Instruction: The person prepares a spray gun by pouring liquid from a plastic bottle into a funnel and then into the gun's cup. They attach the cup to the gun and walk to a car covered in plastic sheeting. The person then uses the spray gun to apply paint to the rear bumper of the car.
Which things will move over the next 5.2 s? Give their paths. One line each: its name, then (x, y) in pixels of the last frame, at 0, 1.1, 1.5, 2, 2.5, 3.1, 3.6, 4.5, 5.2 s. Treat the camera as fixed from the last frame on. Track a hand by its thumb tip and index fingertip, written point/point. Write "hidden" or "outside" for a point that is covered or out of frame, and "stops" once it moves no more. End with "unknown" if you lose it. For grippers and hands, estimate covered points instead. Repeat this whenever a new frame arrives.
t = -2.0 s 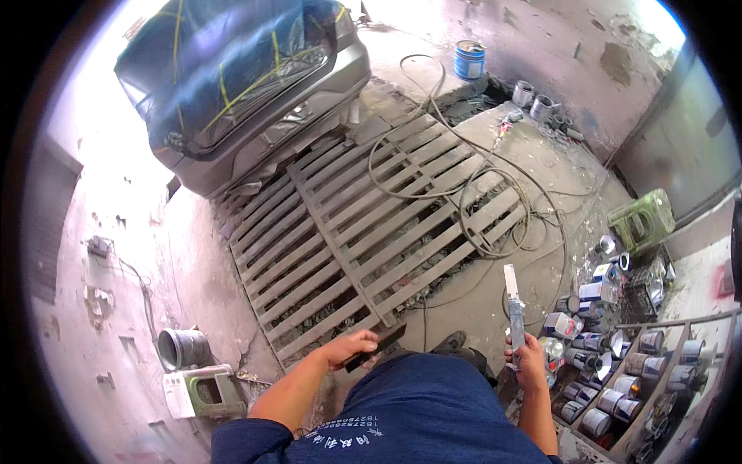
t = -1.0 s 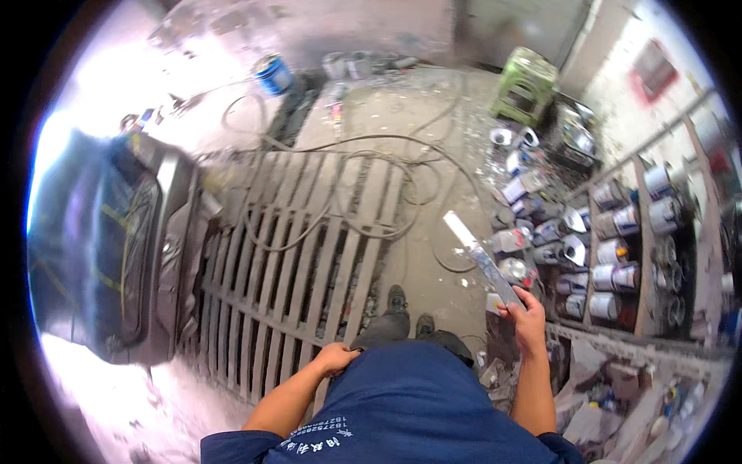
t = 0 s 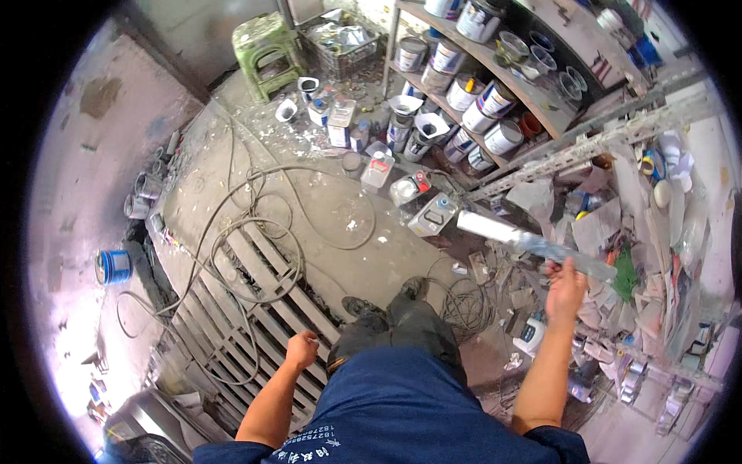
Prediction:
long metal stirring stick: (537, 245) (462, 203) (438, 190) (428, 191) stops
left hand: (315, 343)/(315, 339) (343, 240)/(338, 235) (380, 204)/(377, 201) (392, 187)/(392, 188) stops
right hand: (570, 258)/(565, 256) (468, 206)/(468, 206) (436, 190)/(440, 187) (424, 190)/(426, 189) (420, 188)/(422, 188) stops

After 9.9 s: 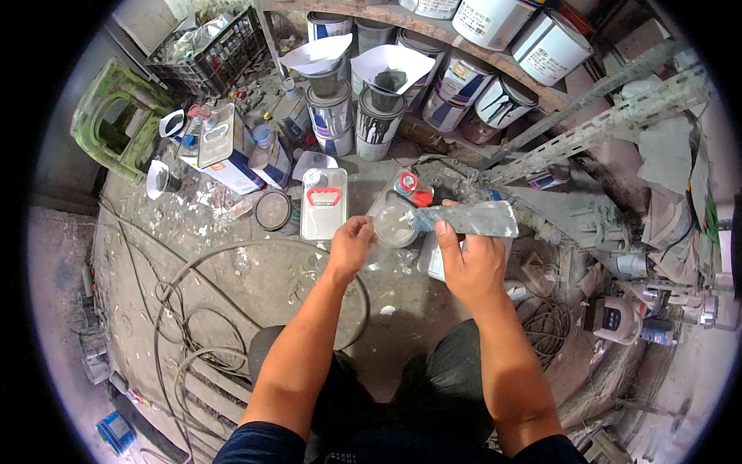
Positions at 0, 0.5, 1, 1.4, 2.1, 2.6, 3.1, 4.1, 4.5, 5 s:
long metal stirring stick: (460, 219) (458, 225) (449, 230) (456, 218) (451, 226) (500, 229) (507, 228) (489, 238) (479, 263) (478, 258)
left hand: (370, 225)/(373, 222) (371, 225)/(374, 222) (372, 225)/(375, 222) (372, 223)/(374, 221) (372, 223)/(374, 221) (370, 225)/(373, 222) (356, 228)/(363, 220) (327, 223)/(324, 218) (309, 290)/(311, 287) (274, 429)/(279, 426)
right hand: (441, 228)/(446, 211) (440, 232)/(445, 217) (433, 237)/(438, 226) (441, 227)/(447, 213) (439, 233)/(445, 218) (503, 231)/(506, 218) (530, 233)/(532, 218) (541, 248)/(538, 248) (526, 264)/(523, 266) (520, 291)/(512, 297)

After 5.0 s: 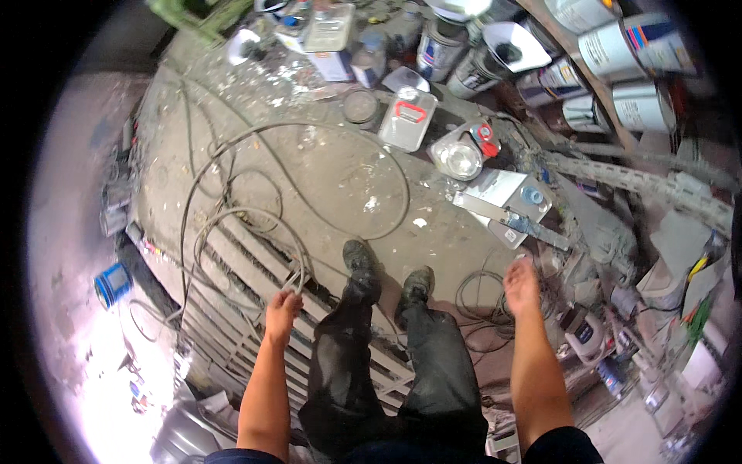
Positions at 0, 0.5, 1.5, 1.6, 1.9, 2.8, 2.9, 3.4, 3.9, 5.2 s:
spray gun with grey cup: (143, 242) (143, 242) (143, 242) (143, 242) (143, 242) (134, 260) (130, 266) (99, 321) (91, 333) (135, 404)
left hand: (293, 294)/(295, 292) (302, 414)/(298, 401) (168, 377)/(169, 373) (168, 373)/(169, 369) (155, 337)/(153, 327) (154, 268)/(154, 268) (150, 272)/(148, 272) (120, 322)/(118, 321) (106, 325)/(103, 320) (149, 397)/(147, 395)
right hand: (527, 260)/(519, 261) (479, 359)/(484, 359) (210, 287)/(221, 281) (205, 281)/(215, 275) (173, 258)/(180, 258) (182, 285)/(188, 290) (184, 284)/(192, 290) (219, 272)/(228, 271) (172, 342)/(182, 342) (313, 459)/(313, 451)

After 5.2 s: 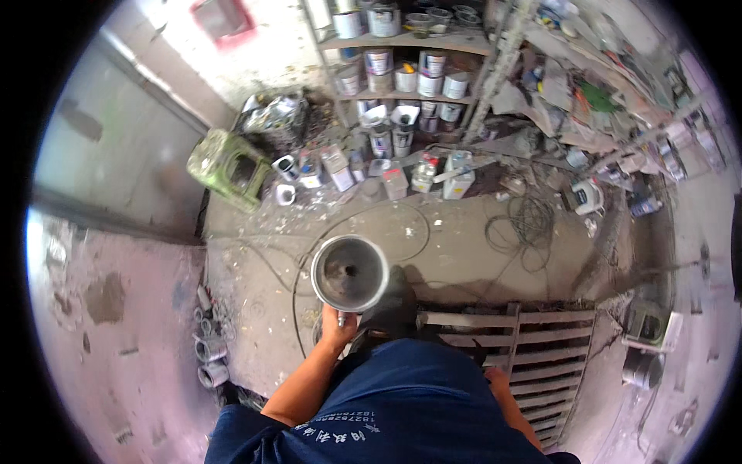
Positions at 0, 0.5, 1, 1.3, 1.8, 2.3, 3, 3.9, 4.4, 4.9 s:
spray gun with grey cup: (347, 290) (412, 228) (434, 189) (412, 199) (443, 195) (490, 198) (493, 227) (486, 225) (489, 200) (496, 201)
left hand: (350, 310)/(351, 297) (396, 247)/(401, 229) (414, 211)/(412, 187) (420, 229)/(410, 209) (468, 215)/(464, 219) (493, 226)/(479, 216) (500, 265)/(484, 253) (499, 254)/(488, 247) (498, 235)/(487, 224) (499, 232)/(488, 221)
right hand: (487, 369)/(484, 369) (517, 313)/(517, 310) (544, 247)/(540, 248) (555, 183)/(553, 185) (576, 103)/(572, 101) (538, 115)/(533, 115) (526, 146)/(522, 147) (524, 153)/(522, 155) (530, 149)/(527, 150) (537, 149)/(534, 149)

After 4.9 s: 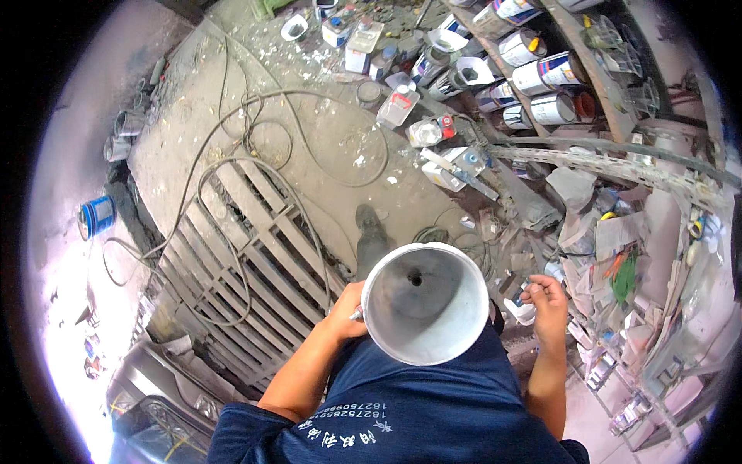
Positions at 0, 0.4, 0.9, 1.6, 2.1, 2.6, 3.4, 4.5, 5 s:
spray gun with grey cup: (410, 305) (372, 238) (390, 222) (363, 238) (252, 174) (172, 221) (173, 230) (299, 267) (218, 210)
white paper paint strainer: hidden hidden (721, 246) (715, 269) (398, 262) (274, 312) (290, 273) (263, 192) (125, 226)
left hand: (389, 310)/(396, 286) (388, 272)/(384, 267) (419, 257)/(414, 254) (407, 266)/(403, 268) (328, 268)/(330, 251) (249, 286)/(245, 269) (252, 271)/(249, 259) (321, 237)/(320, 231) (254, 223)/(262, 217)
right hand: (533, 285)/(531, 279) (611, 285)/(608, 283) (709, 251)/(712, 250) (715, 290)/(709, 286) (435, 231)/(426, 225) (274, 302)/(281, 258) (319, 307)/(310, 273) (585, 313)/(618, 247) (401, 192)/(398, 193)

